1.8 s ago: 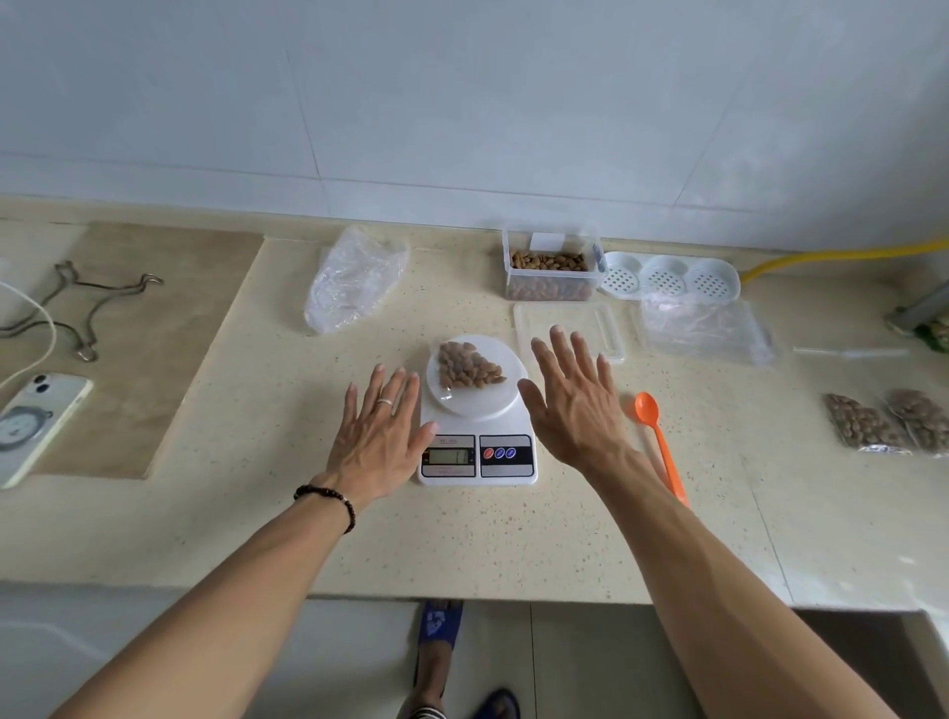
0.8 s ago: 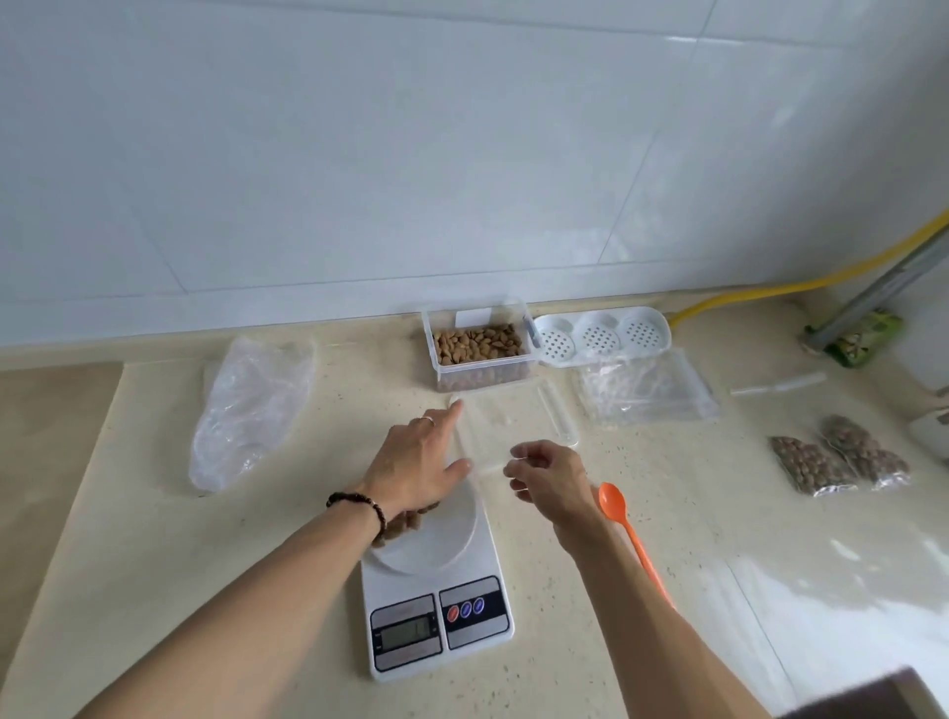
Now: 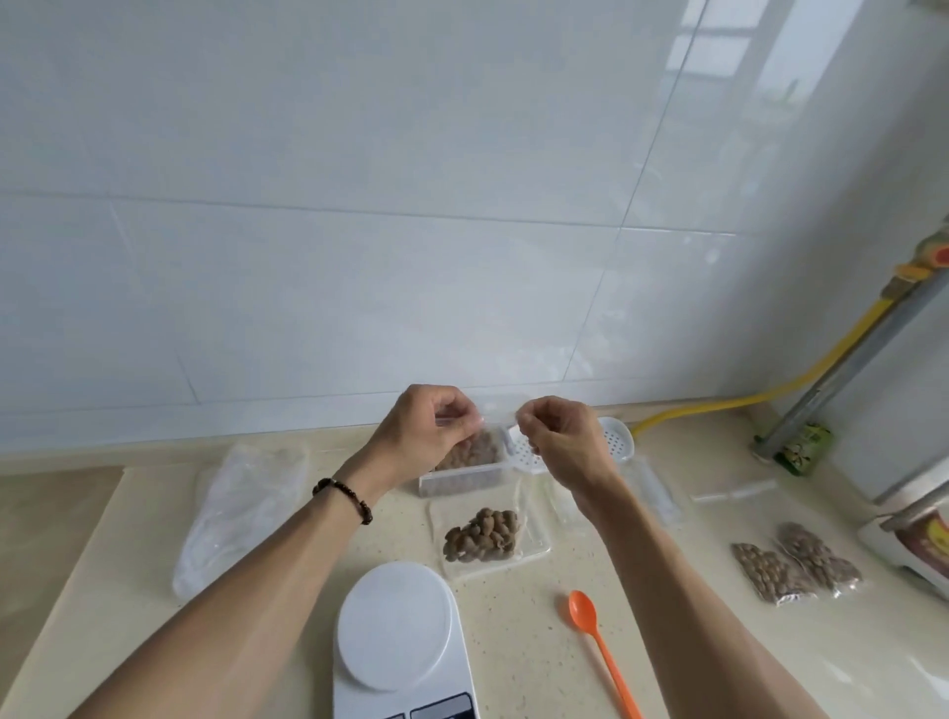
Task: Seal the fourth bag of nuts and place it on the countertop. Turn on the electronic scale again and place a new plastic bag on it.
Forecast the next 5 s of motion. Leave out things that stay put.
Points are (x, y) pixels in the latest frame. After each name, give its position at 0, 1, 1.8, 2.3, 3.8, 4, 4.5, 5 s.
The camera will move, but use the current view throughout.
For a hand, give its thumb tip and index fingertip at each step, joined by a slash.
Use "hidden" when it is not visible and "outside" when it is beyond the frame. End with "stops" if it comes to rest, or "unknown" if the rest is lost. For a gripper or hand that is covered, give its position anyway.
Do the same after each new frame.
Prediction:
clear zip bag of nuts: (486, 507) (564, 477) (636, 494) (726, 491) (766, 555) stops
clear zip bag for nuts: hidden hidden hidden hidden (626, 494) (629, 492) (636, 465) (493, 513)
left hand: (480, 418)/(476, 429) (555, 396)/(555, 406) (617, 413)/(620, 421) (685, 416)/(693, 422) (611, 521)/(588, 465) (611, 512)/(594, 477) (598, 473)/(580, 426) (436, 526)/(434, 509)
right hand: (521, 414)/(516, 425) (577, 401)/(578, 415) (652, 409)/(645, 423) (749, 538)/(752, 520) (646, 496)/(669, 479) (661, 494)/(668, 476) (677, 456)/(667, 461) (569, 503)/(565, 507)

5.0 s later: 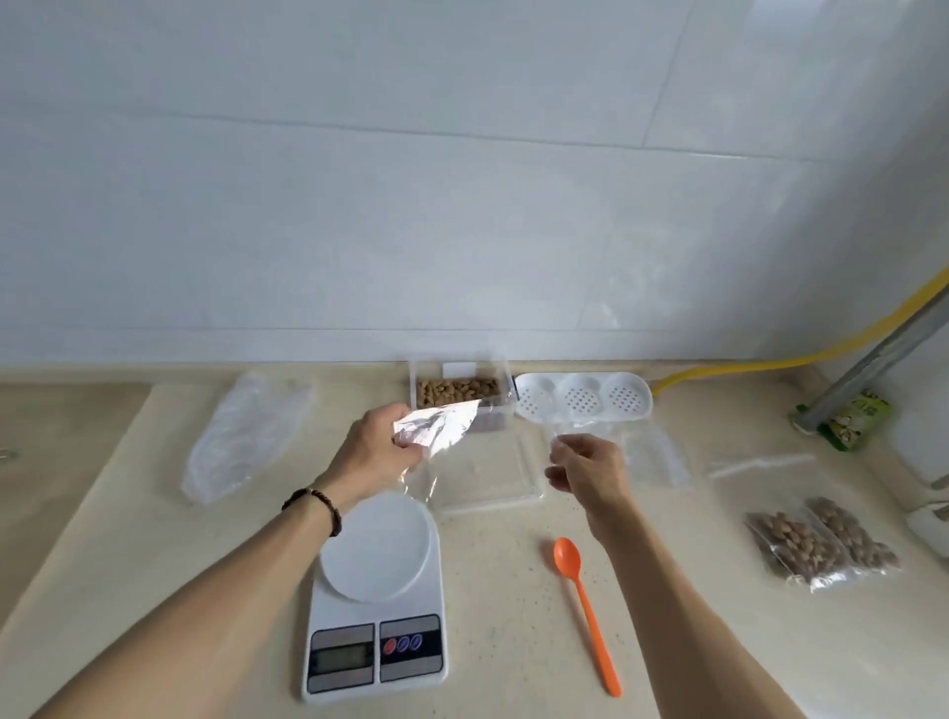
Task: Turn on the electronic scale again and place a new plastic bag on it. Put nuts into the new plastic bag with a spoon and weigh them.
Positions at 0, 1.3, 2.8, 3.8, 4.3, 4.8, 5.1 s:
clear zip bag for nuts: (472, 449) (370, 546) (370, 546) (416, 505) (413, 437) (399, 410) (403, 412)
orange plastic spoon: (587, 611) (587, 611) (580, 586) (466, 473) (467, 410) (498, 375) (506, 379)
left hand: (413, 455)/(413, 440) (323, 693)/(299, 637) (434, 601)/(420, 535) (446, 541)/(420, 436) (444, 457)/(423, 389) (425, 427)/(409, 376) (426, 427)/(413, 378)
right hand: (556, 448)/(550, 451) (420, 675)/(432, 616) (563, 606)/(587, 583) (448, 495)/(443, 502) (441, 425)/(446, 437) (504, 380)/(498, 376) (526, 372)/(509, 366)

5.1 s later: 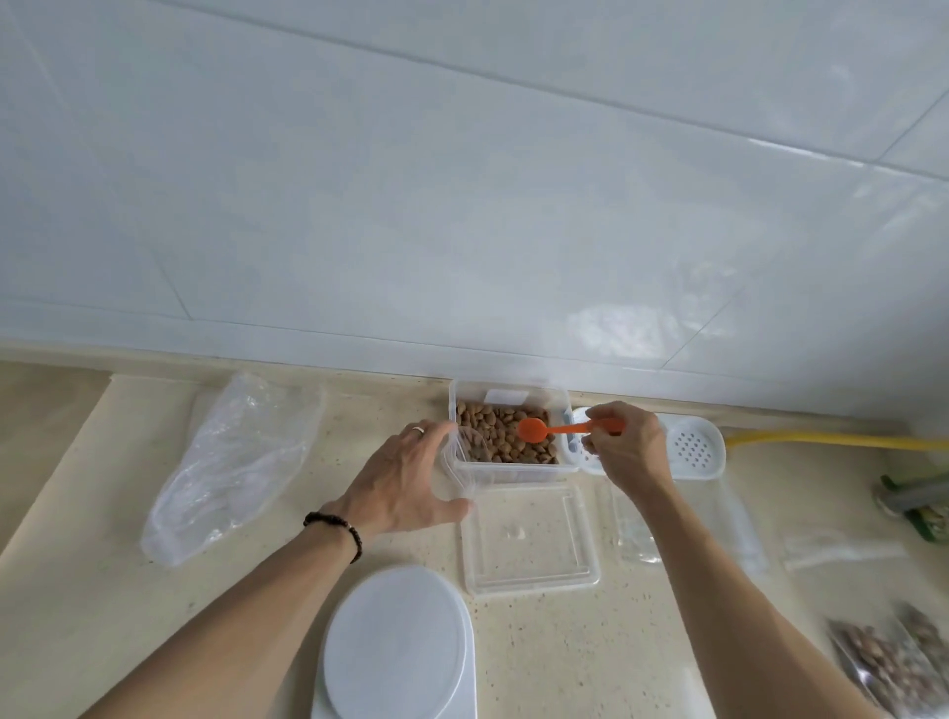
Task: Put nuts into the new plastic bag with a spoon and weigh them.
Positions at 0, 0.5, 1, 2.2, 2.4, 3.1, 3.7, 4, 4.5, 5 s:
clear zip bag for nuts: (445, 477) (444, 476) (456, 455) (445, 463) (452, 461) (460, 460) stops
orange plastic spoon: (571, 428) (530, 450) (562, 439) (527, 443) (547, 441) (539, 442) (521, 434) (540, 440) (559, 432) (565, 421)
left hand: (473, 500)/(456, 421) (475, 500)/(457, 419) (486, 468)/(455, 408) (475, 489)/(456, 414) (482, 486)/(461, 414) (494, 480)/(464, 413) (489, 483)/(462, 410) (492, 482)/(462, 410) stops
right hand: (603, 432)/(584, 421) (562, 462)/(550, 450) (594, 455)/(586, 445) (553, 455)/(541, 443) (575, 460)/(567, 447) (576, 443)/(560, 442) (551, 441)/(533, 434) (573, 462)/(558, 445) (607, 446)/(587, 433) (607, 435)/(584, 423)

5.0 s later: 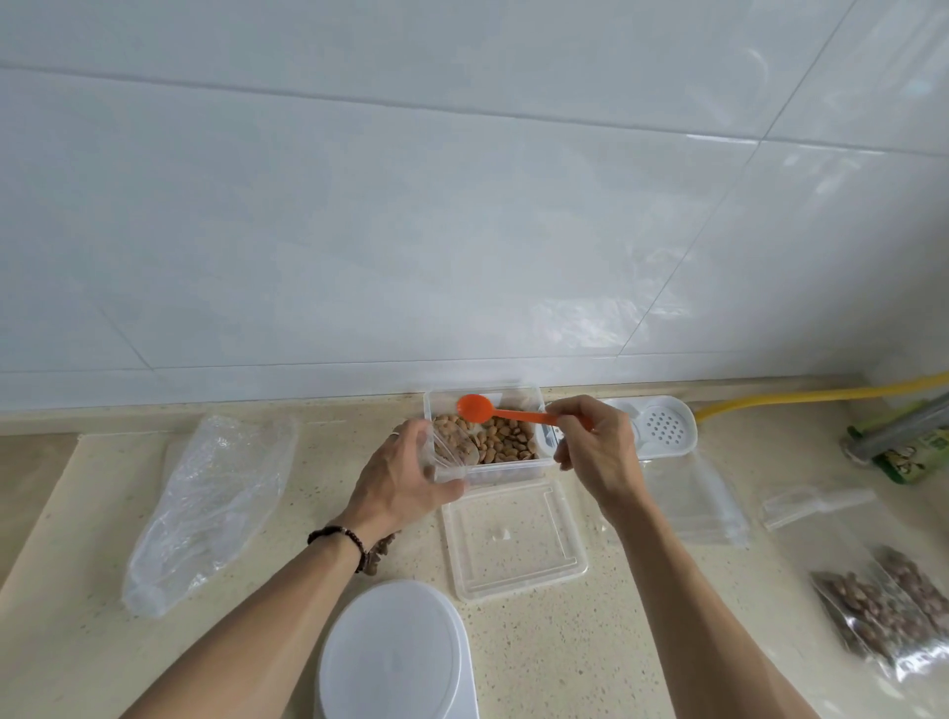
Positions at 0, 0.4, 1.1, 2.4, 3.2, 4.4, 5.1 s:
clear zip bag for nuts: (432, 463) (432, 462) (435, 455) (615, 619) (668, 688) (401, 680) outside
orange plastic spoon: (522, 417) (501, 446) (527, 424) (680, 676) (654, 711) stops
left hand: (467, 480)/(431, 427) (468, 479)/(430, 419) (470, 475)/(428, 413) (670, 683)/(613, 497) outside/(659, 535) (359, 627)/(368, 576) outside
right hand: (569, 425)/(546, 416) (540, 447)/(518, 443) (573, 437)/(556, 427) outside (695, 626)/(686, 644) (525, 623)/(551, 595) outside

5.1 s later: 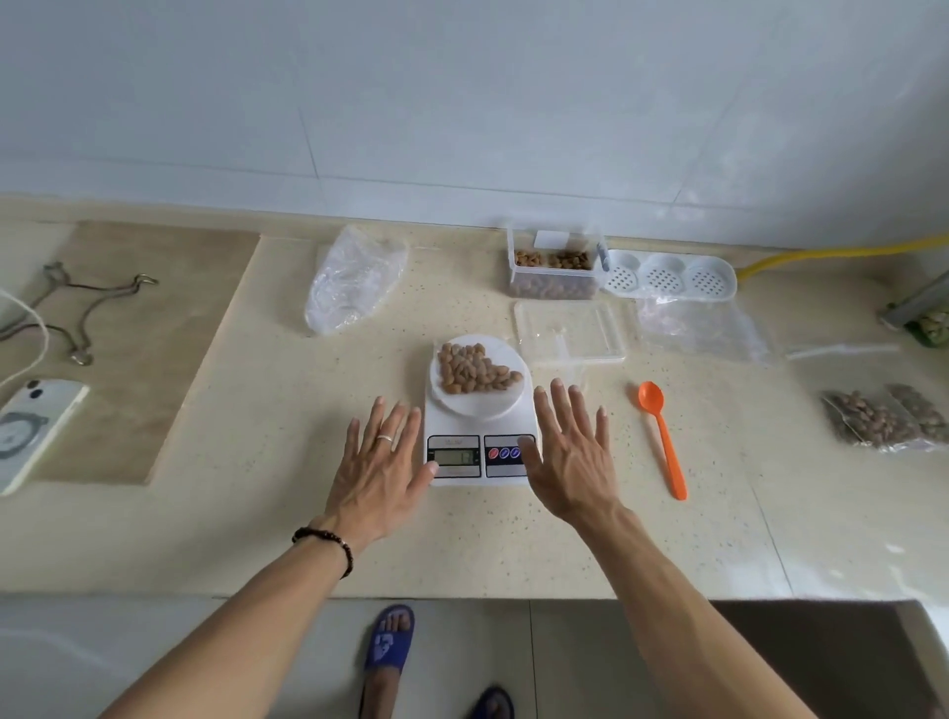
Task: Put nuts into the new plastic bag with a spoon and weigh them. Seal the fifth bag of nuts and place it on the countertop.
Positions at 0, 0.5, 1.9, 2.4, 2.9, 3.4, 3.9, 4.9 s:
clear zip bag for nuts: (489, 371) (489, 371) (546, 283) (583, 256) (703, 247) (792, 250) (803, 278) (866, 358)
left hand: (432, 460)/(410, 405) (436, 453)/(415, 398) (548, 237)/(548, 243) (592, 174)/(595, 190) (722, 156)/(717, 169) (792, 164)/(789, 173) (820, 185)/(829, 195) (799, 298)/(821, 297)
right hand: (525, 433)/(544, 385) (525, 428)/(542, 380) (603, 256)/(598, 258) (659, 194)/(653, 207) (753, 167)/(750, 180) (830, 172)/(833, 176) (855, 192)/(854, 207) (910, 391)/(920, 382)

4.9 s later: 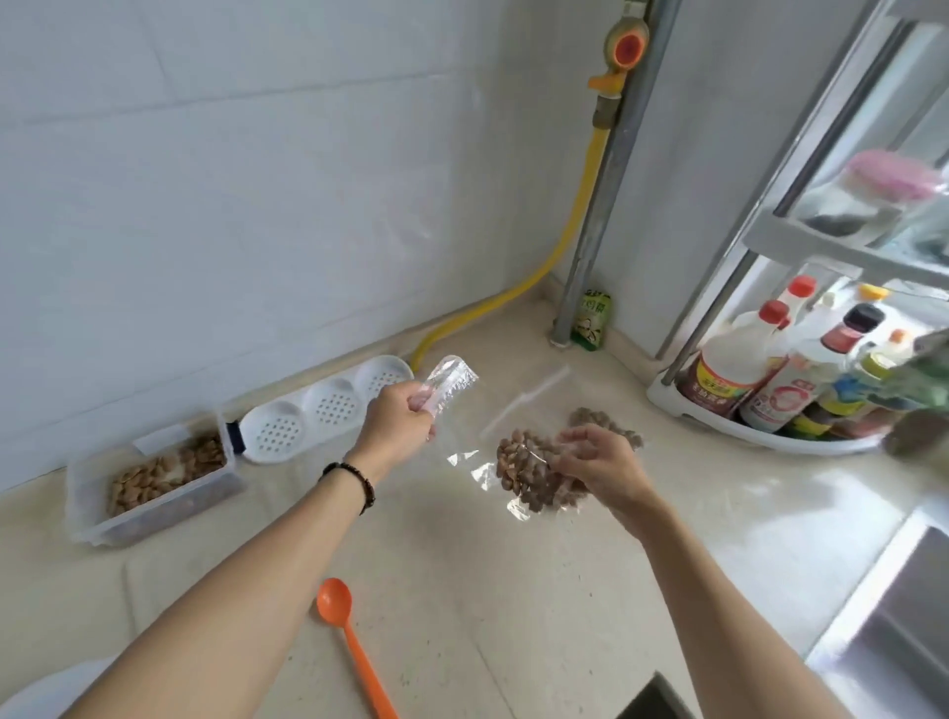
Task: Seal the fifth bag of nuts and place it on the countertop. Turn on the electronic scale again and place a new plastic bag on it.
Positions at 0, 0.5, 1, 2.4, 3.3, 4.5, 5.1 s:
clear zip bag for nuts: (507, 445) (585, 418) (573, 410) (587, 424) stops
empty clear zip bag: hidden hidden hidden (331, 428) outside outside outside
left hand: (422, 413)/(437, 406) (532, 382)/(532, 361) (506, 411)/(497, 382) (290, 457)/(243, 413) outside outside outside
right hand: (551, 467)/(558, 447) (632, 428)/(645, 419) (593, 413)/(601, 404) (393, 411)/(386, 407) outside outside outside

